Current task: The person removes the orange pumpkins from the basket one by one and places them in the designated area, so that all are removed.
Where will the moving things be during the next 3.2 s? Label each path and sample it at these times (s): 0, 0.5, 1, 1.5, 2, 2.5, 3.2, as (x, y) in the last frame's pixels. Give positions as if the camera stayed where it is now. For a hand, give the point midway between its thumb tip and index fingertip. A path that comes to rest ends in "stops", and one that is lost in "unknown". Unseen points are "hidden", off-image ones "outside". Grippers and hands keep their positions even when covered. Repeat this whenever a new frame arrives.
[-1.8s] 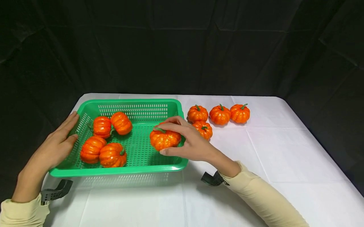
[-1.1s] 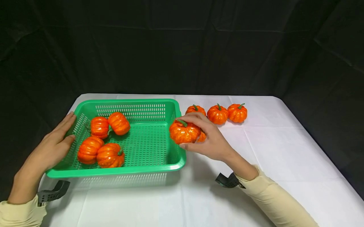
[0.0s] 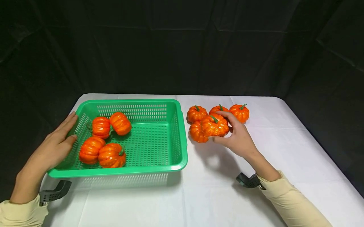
small orange pumpkin: (214, 127) (225, 128) (227, 132) (225, 133) stops
right hand: (218, 124) (228, 125) (232, 130) (231, 131) (228, 130) (228, 123) (179, 100)

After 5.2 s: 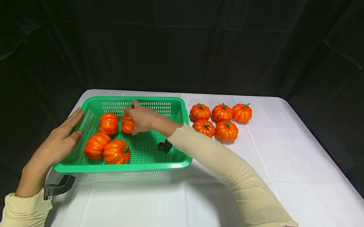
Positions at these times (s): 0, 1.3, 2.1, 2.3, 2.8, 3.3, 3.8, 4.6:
small orange pumpkin: (130, 124) (129, 125) (134, 123) (135, 121) (146, 119) (159, 118) (184, 115) (210, 117)
right hand: (138, 122) (135, 124) (140, 120) (141, 118) (151, 117) (163, 116) (188, 113) (214, 114)

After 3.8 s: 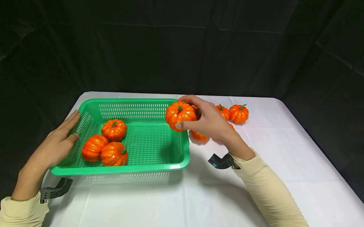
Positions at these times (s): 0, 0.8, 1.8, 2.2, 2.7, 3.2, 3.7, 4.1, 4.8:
small orange pumpkin: (181, 116) (206, 118) (240, 117) (245, 120) (245, 125) stops
right hand: (185, 114) (210, 115) (244, 114) (247, 117) (249, 122) (247, 125) (247, 126) (243, 113) (175, 103)

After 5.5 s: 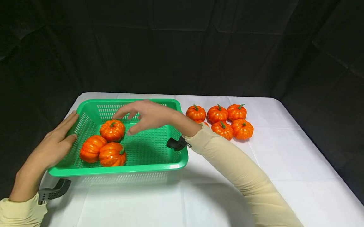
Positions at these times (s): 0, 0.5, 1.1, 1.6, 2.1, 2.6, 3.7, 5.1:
small orange pumpkin: (113, 155) (113, 155) (117, 157) (117, 151) (119, 139) (119, 124) (148, 119) (191, 135)
right hand: (131, 127) (120, 147) (123, 157) (124, 152) (124, 138) (126, 124) (153, 119) (194, 134)

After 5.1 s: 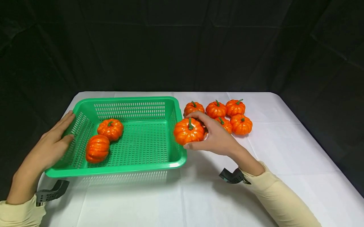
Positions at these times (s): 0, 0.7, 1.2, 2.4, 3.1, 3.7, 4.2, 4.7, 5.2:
small orange pumpkin: (189, 132) (200, 141) (204, 149) (202, 147) stops
right hand: (193, 131) (204, 139) (208, 147) (209, 141) (177, 117) (135, 112) (121, 116) (119, 123) (118, 128)

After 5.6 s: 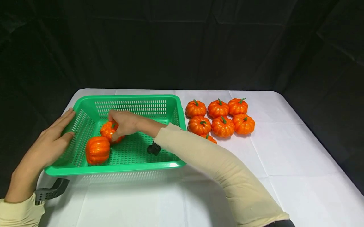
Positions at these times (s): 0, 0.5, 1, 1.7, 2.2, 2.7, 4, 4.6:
small orange pumpkin: (113, 132) (114, 131) (115, 126) (115, 117) (116, 113) (123, 116) (175, 122) (199, 127)
right hand: (121, 130) (122, 128) (122, 124) (122, 115) (122, 111) (129, 113) (180, 118) (202, 123)

